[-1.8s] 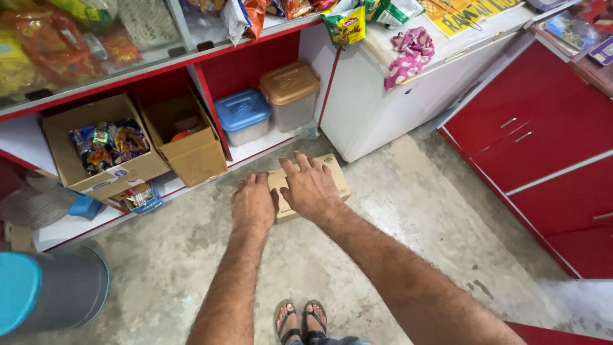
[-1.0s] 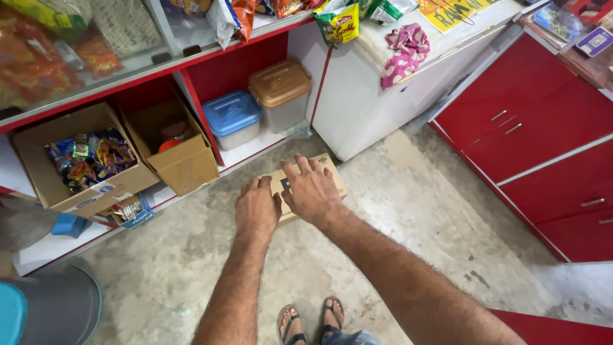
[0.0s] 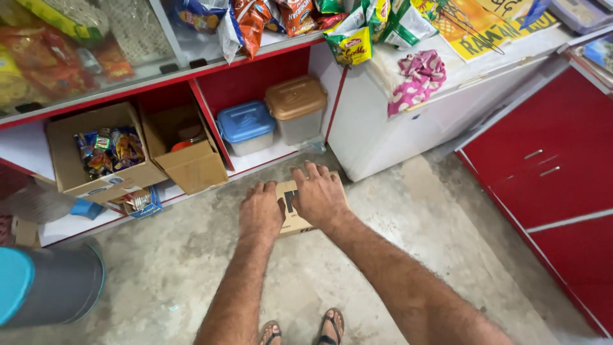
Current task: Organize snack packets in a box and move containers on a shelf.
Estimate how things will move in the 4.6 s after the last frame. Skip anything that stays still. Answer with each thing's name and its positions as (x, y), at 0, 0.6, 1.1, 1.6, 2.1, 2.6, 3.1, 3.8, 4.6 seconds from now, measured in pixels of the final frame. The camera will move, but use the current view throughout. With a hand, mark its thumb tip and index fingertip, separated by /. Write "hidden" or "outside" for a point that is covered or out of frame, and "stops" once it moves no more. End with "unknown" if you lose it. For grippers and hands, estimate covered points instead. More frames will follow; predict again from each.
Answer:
left hand: (282, 201)/(274, 184) (311, 200)/(300, 182) (302, 182)/(292, 168) (280, 162)/(271, 147) (280, 146)/(270, 127) (292, 129)/(278, 114) (286, 139)/(273, 128) (264, 147)/(253, 139) (260, 144)/(248, 137)
right hand: (297, 201)/(295, 168) (316, 199)/(316, 164) (310, 182)/(309, 146) (284, 161)/(284, 126) (286, 142)/(286, 109) (300, 129)/(297, 99) (292, 137)/(288, 111) (270, 147)/(269, 126) (268, 147)/(266, 130)

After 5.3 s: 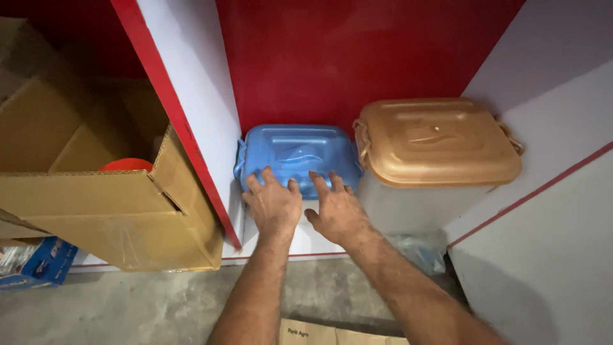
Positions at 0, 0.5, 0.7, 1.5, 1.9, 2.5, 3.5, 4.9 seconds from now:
clear plastic container with blue lid: (299, 165) (299, 156) (299, 155) (300, 157) (300, 153) (301, 162) (304, 164) (306, 172)
left hand: (294, 182)/(265, 170) (289, 177)/(263, 161) (282, 176)/(263, 158) (287, 172)/(267, 161) (280, 164)/(262, 155) (282, 169)/(260, 162) (280, 170)/(239, 161) (306, 204)/(317, 170)
right hand: (309, 216)/(315, 171) (304, 211)/(315, 167) (303, 213)/(316, 167) (301, 214)/(310, 170) (304, 191)/(332, 160) (318, 173)/(350, 164) (329, 184)/(359, 161) (343, 197)/(321, 168)

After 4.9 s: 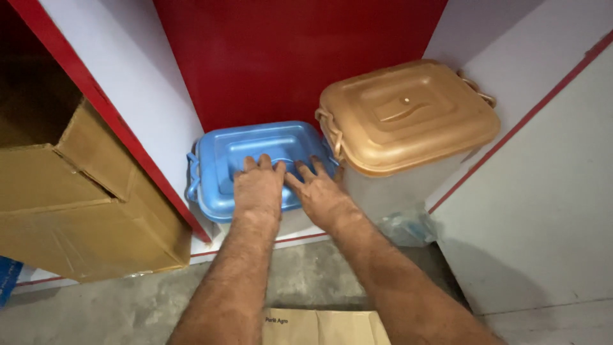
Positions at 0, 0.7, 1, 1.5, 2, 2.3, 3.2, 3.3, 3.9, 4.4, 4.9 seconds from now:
clear plastic container with blue lid: (264, 172) (254, 199) (254, 199) (253, 205) (248, 194) (254, 187) (260, 184) (257, 188) (257, 188) (253, 195) (249, 213)
left hand: (270, 207)/(278, 169) (282, 237)/(265, 192) (282, 237)/(264, 202) (300, 197)/(288, 193) (313, 216)/(284, 178) (291, 169)/(275, 164) (237, 191)/(214, 168) (229, 193)/(204, 174) (237, 195)/(190, 184) (237, 207)/(190, 199) (229, 220)/(177, 212)
right hand: (308, 194)/(281, 167) (319, 231)/(289, 188) (303, 244)/(291, 184) (309, 197)/(285, 172) (299, 174)/(294, 162) (294, 162)/(302, 152) (281, 186)/(317, 161) (281, 192)/(312, 160) (274, 196)/(313, 163) (273, 208)/(309, 173) (272, 224)/(308, 185)

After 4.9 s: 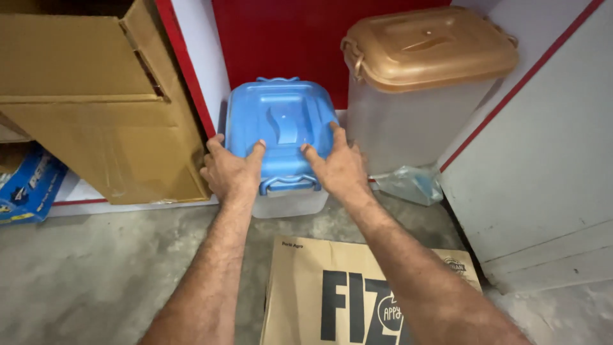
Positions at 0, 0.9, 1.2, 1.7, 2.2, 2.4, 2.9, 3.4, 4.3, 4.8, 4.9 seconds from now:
clear plastic container with blue lid: (282, 142) (287, 156) (284, 156) (289, 156) (283, 151) (279, 146) (273, 159) (289, 144) (277, 148) (278, 154) (283, 151)
left hand: (264, 147)/(218, 138) (267, 157)/(234, 162) (263, 155)/(223, 156) (262, 156)/(230, 157) (252, 148)/(246, 158) (247, 143)/(244, 156) (236, 152)/(228, 163) (253, 138)/(231, 158) (249, 144)/(221, 147) (254, 151)/(228, 145) (256, 148)/(227, 147)
right hand: (303, 150)/(336, 122) (322, 159)/(346, 127) (317, 158)/(369, 133) (320, 156)/(360, 140) (315, 147)/(352, 125) (317, 135)/(351, 112) (312, 147)/(346, 117) (331, 134)/(362, 109) (315, 148)/(340, 127) (317, 157)/(344, 136) (324, 154)/(350, 133)

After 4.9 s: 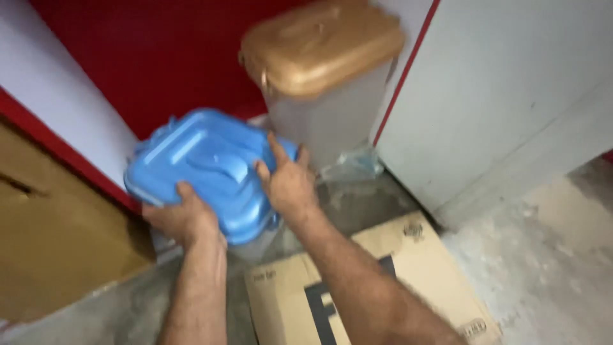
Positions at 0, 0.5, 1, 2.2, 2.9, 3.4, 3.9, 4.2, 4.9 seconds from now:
clear plastic container with blue lid: (213, 178) (218, 193) (180, 262) outside outside outside outside outside outside
left hand: (182, 187)/(150, 197) (188, 204)/(154, 223) (146, 278)/(103, 314) outside outside outside outside outside outside
right hand: (256, 165)/(274, 133) (247, 206)/(293, 152) (218, 261)/(263, 186) outside outside/(101, 343) outside outside/(110, 337) outside/(129, 323) (168, 341)/(151, 320)

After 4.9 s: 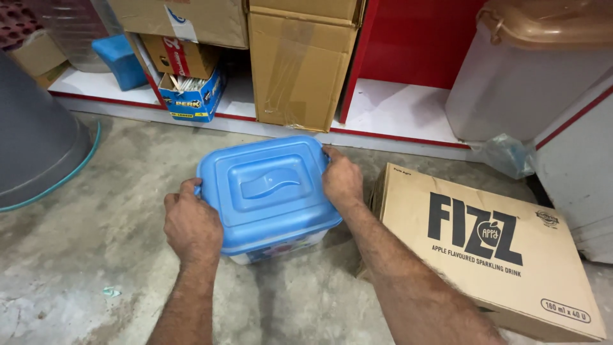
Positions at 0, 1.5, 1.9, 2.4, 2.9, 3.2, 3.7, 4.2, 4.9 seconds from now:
clear plastic container with blue lid: (268, 197) (259, 200) (259, 200) (259, 201) (260, 198) (255, 199) (266, 203) stops
left hand: (201, 201)/(195, 182) (241, 194)/(224, 175) (241, 194)/(226, 177) (237, 199)/(212, 171) (222, 196)/(211, 166) (218, 194)/(205, 169) (205, 189)/(197, 172) (206, 204)/(188, 174) (197, 204)/(185, 185)
right hand: (333, 163)/(325, 148) (287, 179)/(290, 159) (284, 185)/(290, 164) (287, 184)/(303, 158) (298, 181)/(297, 156) (299, 179)/(303, 155) (246, 194)/(244, 169) (213, 211)/(211, 182) (206, 215)/(208, 186)

